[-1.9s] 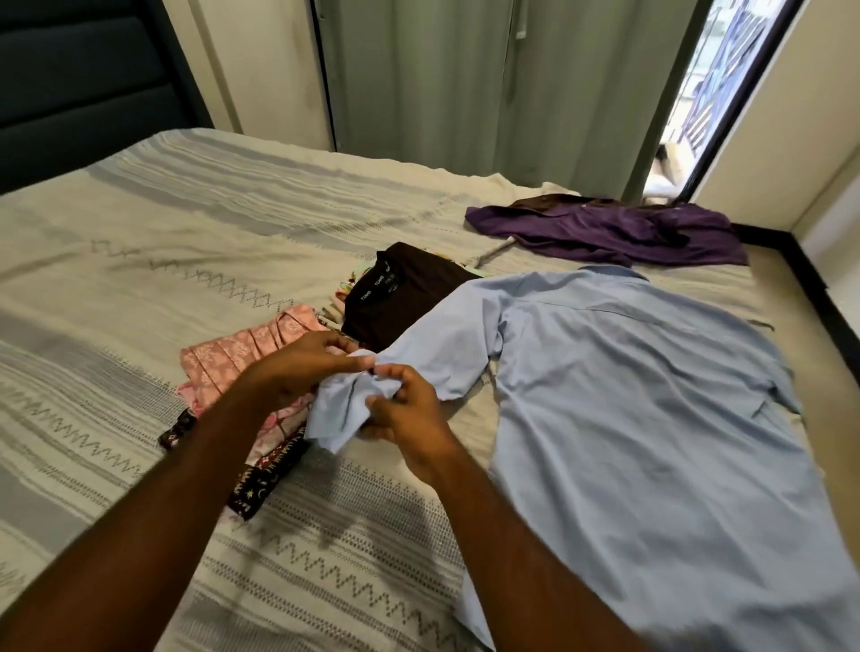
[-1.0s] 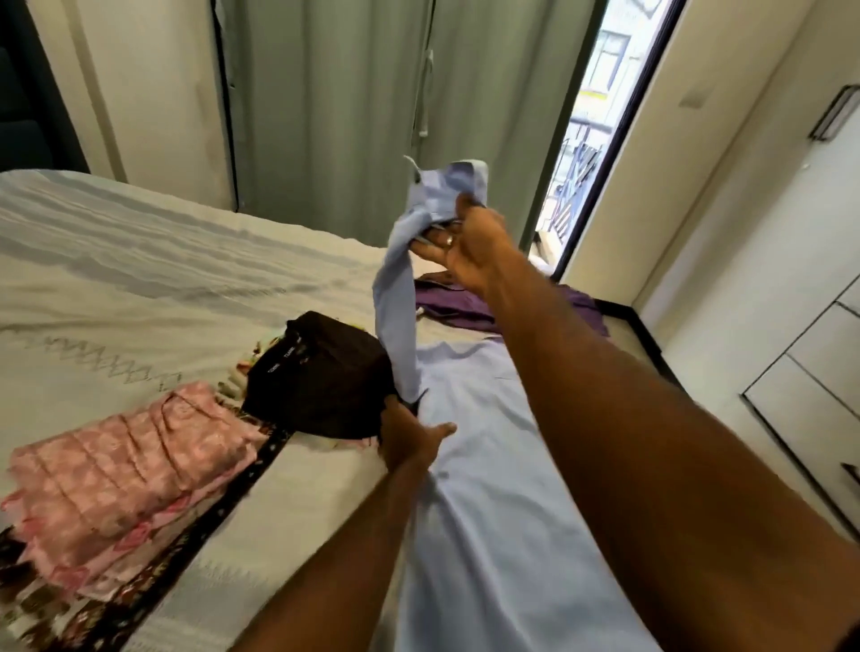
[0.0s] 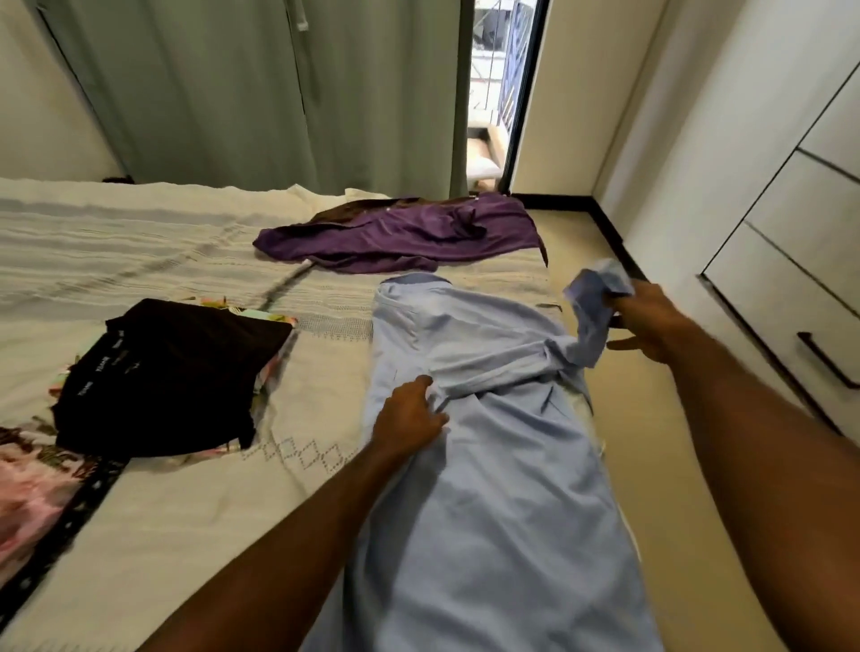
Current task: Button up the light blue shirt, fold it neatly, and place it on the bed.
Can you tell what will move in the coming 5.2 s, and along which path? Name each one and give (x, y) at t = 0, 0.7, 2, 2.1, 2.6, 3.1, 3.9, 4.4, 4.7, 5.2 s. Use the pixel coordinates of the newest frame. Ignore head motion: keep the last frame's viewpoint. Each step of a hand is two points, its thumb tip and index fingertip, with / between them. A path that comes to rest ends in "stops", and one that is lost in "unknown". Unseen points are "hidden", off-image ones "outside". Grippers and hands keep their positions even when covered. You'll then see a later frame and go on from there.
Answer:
light blue button-up shirt: (484, 450) (486, 534) (480, 486) (480, 476) (472, 457) (469, 464) (484, 464) (490, 483) (488, 496) (457, 493)
left hand: (449, 418)/(432, 386) outside/(378, 583) (430, 382)/(425, 335) (429, 396)/(424, 334) (427, 402)/(432, 327) (425, 405)/(432, 328) (437, 377)/(433, 329) (412, 371)/(406, 356) (408, 434)/(387, 457) (363, 446)/(374, 460)
right hand: (603, 307)/(593, 297) (394, 541)/(410, 550) (554, 382)/(542, 377) (538, 369)/(531, 368) (517, 358)/(537, 368) (507, 388)/(528, 387) (412, 595)/(405, 578) (410, 568)/(404, 556) (344, 581)/(361, 592) (458, 452)/(463, 457)

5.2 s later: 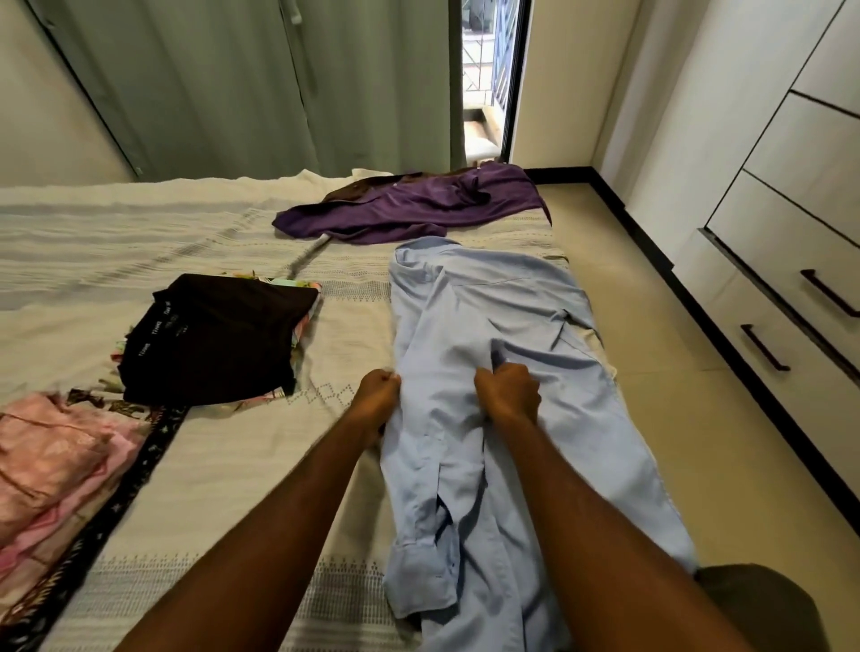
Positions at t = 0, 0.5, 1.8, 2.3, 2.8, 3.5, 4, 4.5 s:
light blue button-up shirt: (484, 417) (499, 410) (513, 445) (537, 433) (526, 404) (522, 364) (487, 376) (469, 397)
left hand: (396, 381)/(406, 393) (440, 477)/(430, 469) (448, 595)/(425, 584) (510, 396)/(492, 392) (573, 340)/(569, 320) (573, 246)/(552, 237) (433, 188)/(450, 199) (379, 316)/(346, 313)
right hand: (482, 378)/(487, 384) (469, 416)/(515, 399) (524, 603)/(522, 526) (610, 418)/(618, 413) (619, 335)/(610, 367) (554, 237)/(546, 244) (544, 322)/(535, 311) (510, 474)/(518, 438)

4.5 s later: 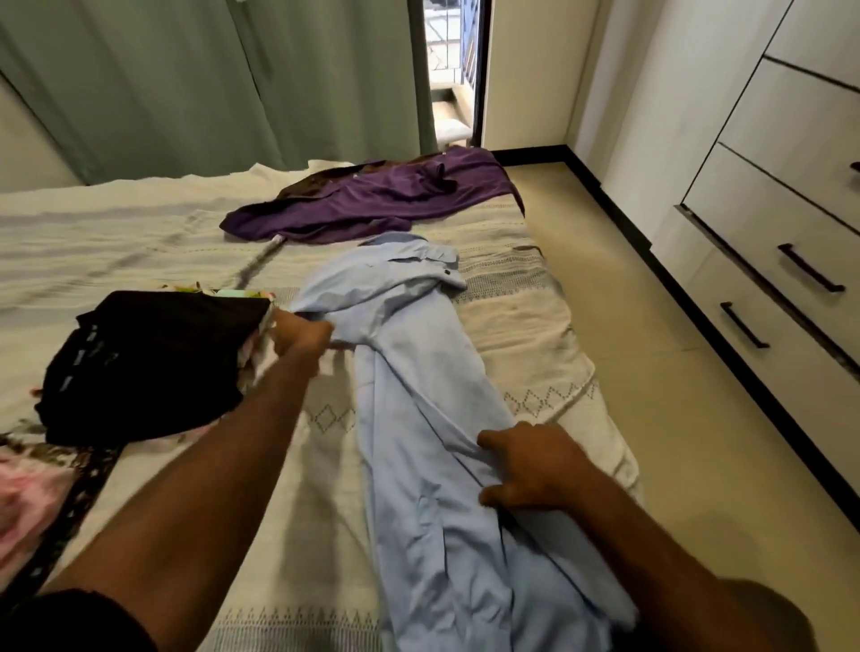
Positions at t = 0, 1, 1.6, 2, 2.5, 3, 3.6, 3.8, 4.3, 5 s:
light blue button-up shirt: (437, 410) (443, 465) (442, 474) (421, 401) (416, 371) (422, 390) (429, 416) (430, 416) (446, 443) (450, 430)
left hand: (334, 327)/(299, 324) (487, 539)/(473, 533) (414, 526)/(386, 543) (370, 323)/(348, 313) (378, 359)/(374, 343) (377, 358)/(372, 346) (359, 370)/(362, 389) (379, 356)/(361, 377) (386, 362)/(404, 379) (398, 389)/(405, 343)
right hand: (481, 499)/(490, 454) outside/(507, 598) (467, 565)/(467, 538) (457, 374)/(453, 369) (427, 276)/(413, 265) (490, 320)/(495, 319) (486, 442)/(505, 408) (495, 445)/(524, 454) (498, 545)/(503, 524) (526, 475)/(507, 466)

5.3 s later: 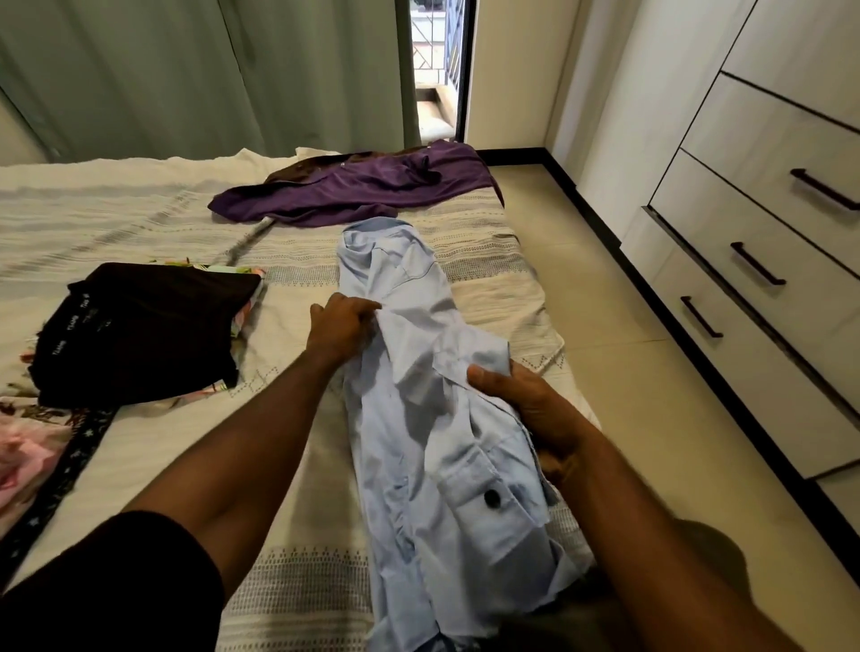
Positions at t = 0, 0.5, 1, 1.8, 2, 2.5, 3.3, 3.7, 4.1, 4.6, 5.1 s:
light blue button-up shirt: (423, 390) (427, 409) (429, 428) (423, 409) (414, 371) (412, 368) (419, 357) (415, 351) (415, 350) (413, 352) (418, 359)
left hand: (363, 318)/(379, 307) (383, 406)/(377, 409) (457, 566)/(415, 569) (401, 544)/(439, 526) (372, 441)/(387, 452) (377, 428)/(366, 448) (441, 384)/(435, 369) (435, 380)/(434, 380) (432, 368)/(433, 367) (437, 359)/(434, 354) (426, 380)/(415, 364)
right hand: (460, 384)/(438, 369) (485, 509)/(485, 450) (502, 564)/(510, 478) (518, 510)/(479, 505) (484, 433)/(497, 445) (466, 420)/(482, 418) (460, 380)/(455, 369) (453, 380)/(448, 378) (457, 397)/(451, 383) (437, 371)/(432, 361) (467, 396)/(460, 378)

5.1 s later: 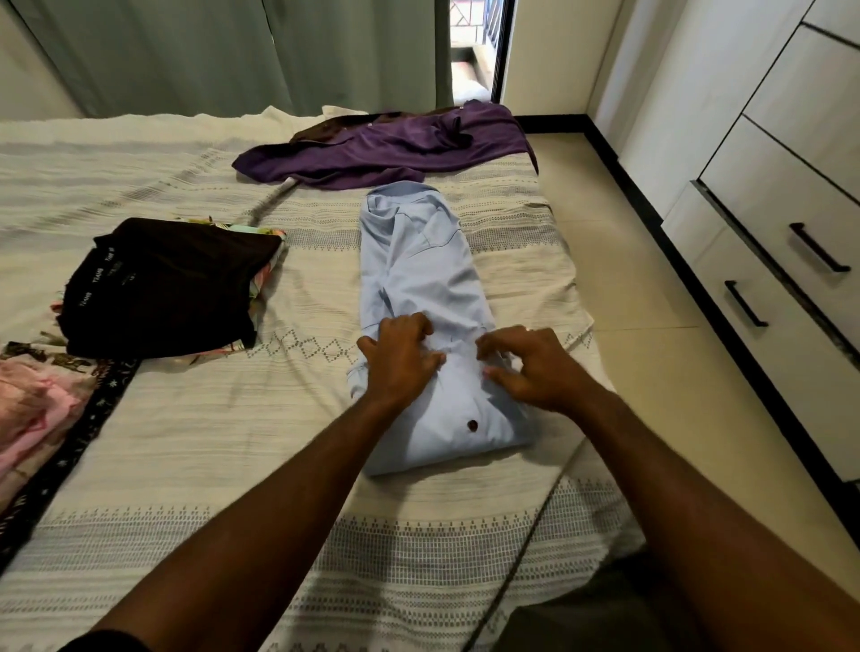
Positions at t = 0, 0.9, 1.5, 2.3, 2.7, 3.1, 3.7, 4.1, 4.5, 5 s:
light blue button-up shirt: (437, 329) (433, 335) (452, 479) (430, 390) (428, 391) (507, 361) (445, 449) (441, 466) stops
left hand: (444, 352)/(433, 335) (391, 470)/(417, 432) (366, 496)/(386, 542) (374, 309)/(349, 323) (400, 347)/(354, 328) (483, 300)/(482, 278) (331, 419)/(353, 435) (343, 430)/(310, 410) (386, 400)/(391, 389) (343, 438)/(303, 461)
right hand: (485, 371)/(479, 352) (516, 449)/(478, 420) (557, 523)/(549, 541) (481, 309)/(500, 314) (449, 346)/(464, 337) (491, 291)/(490, 262) (339, 468)/(352, 427) (472, 384)/(459, 358) (428, 382)/(441, 378) (462, 393)/(495, 395)

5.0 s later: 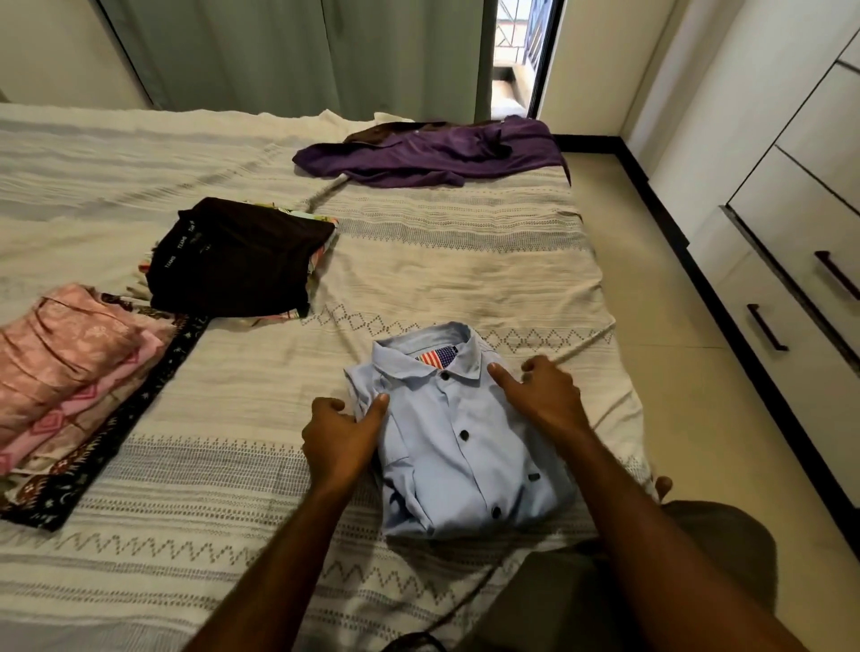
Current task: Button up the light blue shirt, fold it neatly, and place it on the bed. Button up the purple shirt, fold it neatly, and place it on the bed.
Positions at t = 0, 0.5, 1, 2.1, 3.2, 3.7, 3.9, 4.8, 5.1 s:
light blue button-up shirt: (460, 437) (448, 430) (386, 299) (258, 264) (233, 242) stops
left hand: (386, 395)/(349, 414) (405, 404)/(396, 391) (320, 289)/(302, 269) (242, 236)/(218, 234) (773, 6)/outside (488, 78)/(485, 79) (417, 136)/(411, 137) (391, 159)/(375, 179) (413, 177)/(399, 167)
right hand: (493, 368)/(520, 376) (472, 384)/(479, 362) (397, 246)/(392, 227) (329, 237)/(327, 233) outside/(839, 24) (545, 71)/(539, 78) (463, 133)/(462, 138) (428, 223)/(434, 217) (435, 194)/(438, 194)

